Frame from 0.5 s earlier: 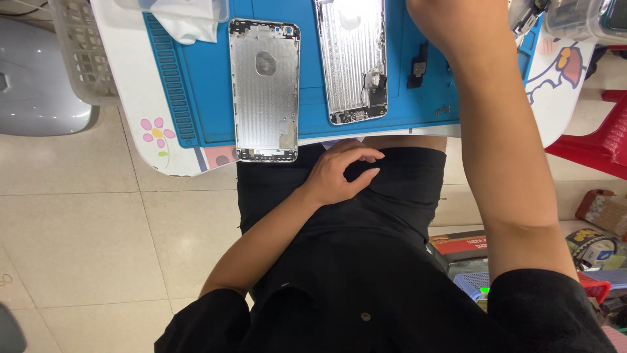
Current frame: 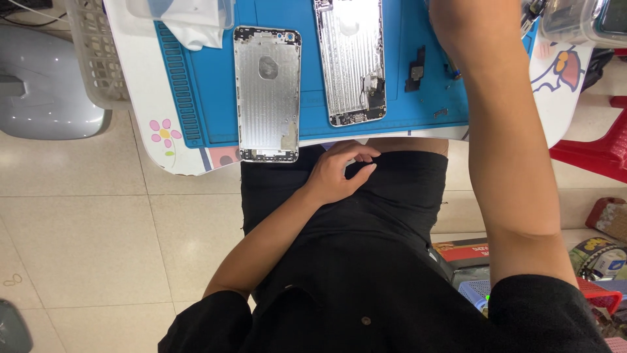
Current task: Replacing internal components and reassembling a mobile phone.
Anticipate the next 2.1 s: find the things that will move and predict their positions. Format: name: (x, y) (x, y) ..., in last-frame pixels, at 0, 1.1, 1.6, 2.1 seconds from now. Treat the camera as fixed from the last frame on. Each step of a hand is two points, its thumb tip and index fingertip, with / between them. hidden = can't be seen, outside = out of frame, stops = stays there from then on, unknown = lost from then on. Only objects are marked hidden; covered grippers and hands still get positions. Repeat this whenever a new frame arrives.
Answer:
curved metal tweezers: hidden (432, 155) (417, 133) (415, 122)
left hand: (373, 168)/(376, 154) (382, 179)/(388, 166) (370, 166)/(361, 117) (365, 159)/(360, 118)
right hand: (451, 0)/(452, 1) (434, 158)/(410, 154) (409, 134)/(416, 122) (402, 117)/(400, 109)

